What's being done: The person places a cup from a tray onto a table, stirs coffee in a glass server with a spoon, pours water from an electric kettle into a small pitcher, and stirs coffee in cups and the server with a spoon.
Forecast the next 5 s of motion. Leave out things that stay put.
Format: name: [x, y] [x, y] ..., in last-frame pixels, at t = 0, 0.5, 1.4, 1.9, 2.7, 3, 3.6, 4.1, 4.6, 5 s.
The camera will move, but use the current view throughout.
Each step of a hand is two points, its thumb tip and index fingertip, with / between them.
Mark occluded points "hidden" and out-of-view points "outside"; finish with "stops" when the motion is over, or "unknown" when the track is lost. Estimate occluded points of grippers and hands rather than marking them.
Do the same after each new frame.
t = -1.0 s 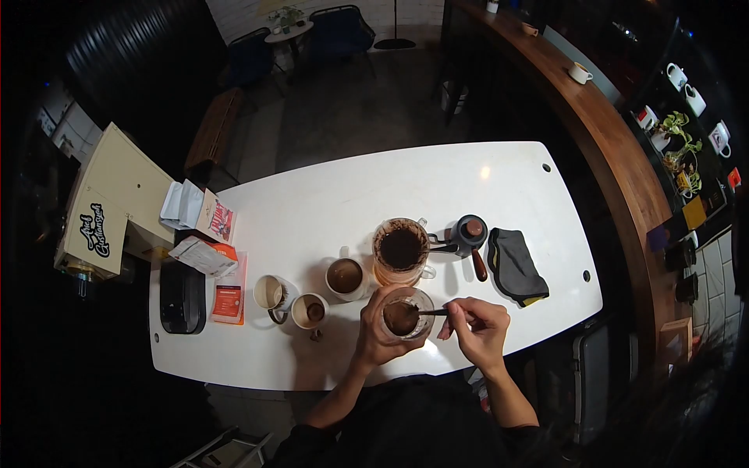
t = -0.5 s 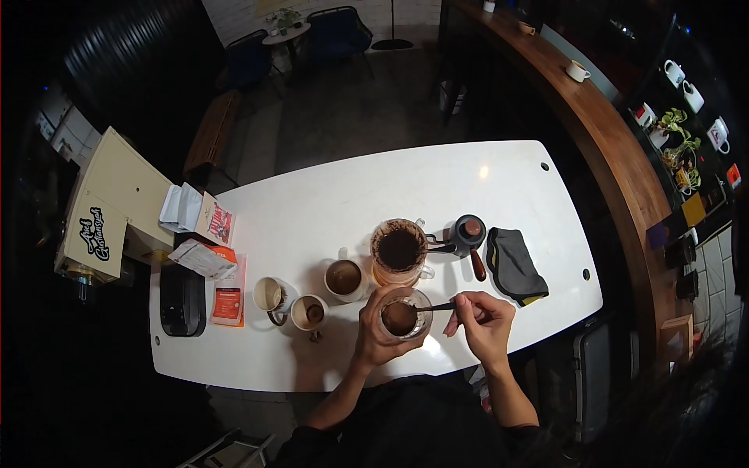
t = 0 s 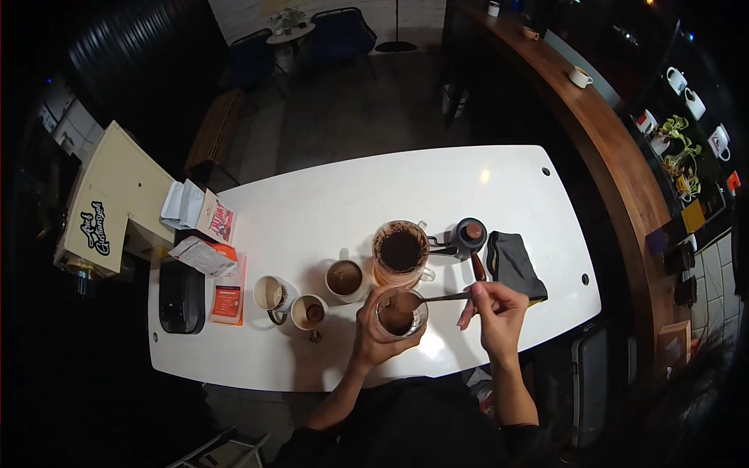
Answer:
clear glass of coffee grounds: [400, 314] [381, 314] [376, 315] [314, 342] [206, 338] [211, 332] stops
metal spoon: [435, 300] [425, 246] [430, 255] [346, 340] [210, 326] [211, 323] hidden hidden hidden hidden
left hand: [424, 329]/[404, 291] [409, 325]/[385, 290] [407, 328]/[382, 290] [357, 352]/[322, 312] [228, 324]/[197, 325] [231, 322]/[199, 322] [229, 358]/[203, 352] [357, 319]/[341, 281] [416, 276]/[365, 233] [420, 263]/[380, 230]
right hand: [478, 283]/[467, 288] [448, 245]/[445, 240] [479, 252]/[467, 259] [350, 347]/[345, 318] [406, 314]/[414, 295] [445, 285]/[454, 289] [449, 259]/[454, 239] [446, 244]/[438, 240] [456, 250]/[449, 244] [450, 255]/[441, 249]

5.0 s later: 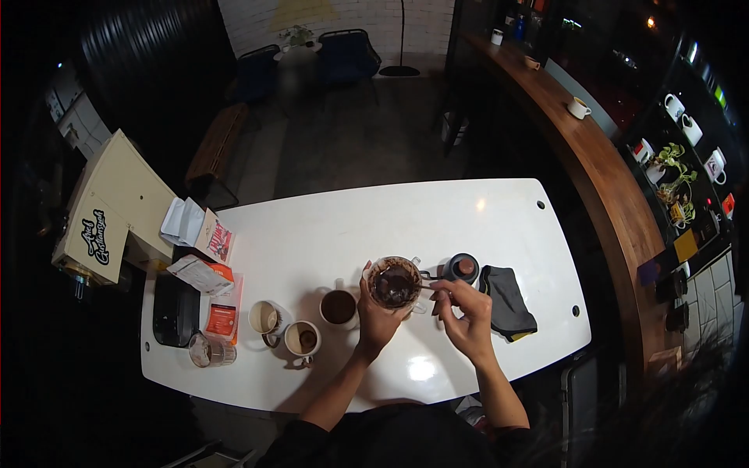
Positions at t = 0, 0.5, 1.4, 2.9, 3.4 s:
black gooseneck kettle: [462, 269] [462, 269] [462, 269] [478, 247] [463, 245]
left hand: [413, 297]/[375, 263] [406, 298]/[396, 279] [412, 302]/[400, 282] [414, 301]/[396, 277] [414, 298]/[403, 277]
right hand: [441, 292]/[433, 286] [437, 290]/[427, 284] [435, 293]/[431, 285] [487, 280]/[499, 233] [475, 283]/[473, 230]

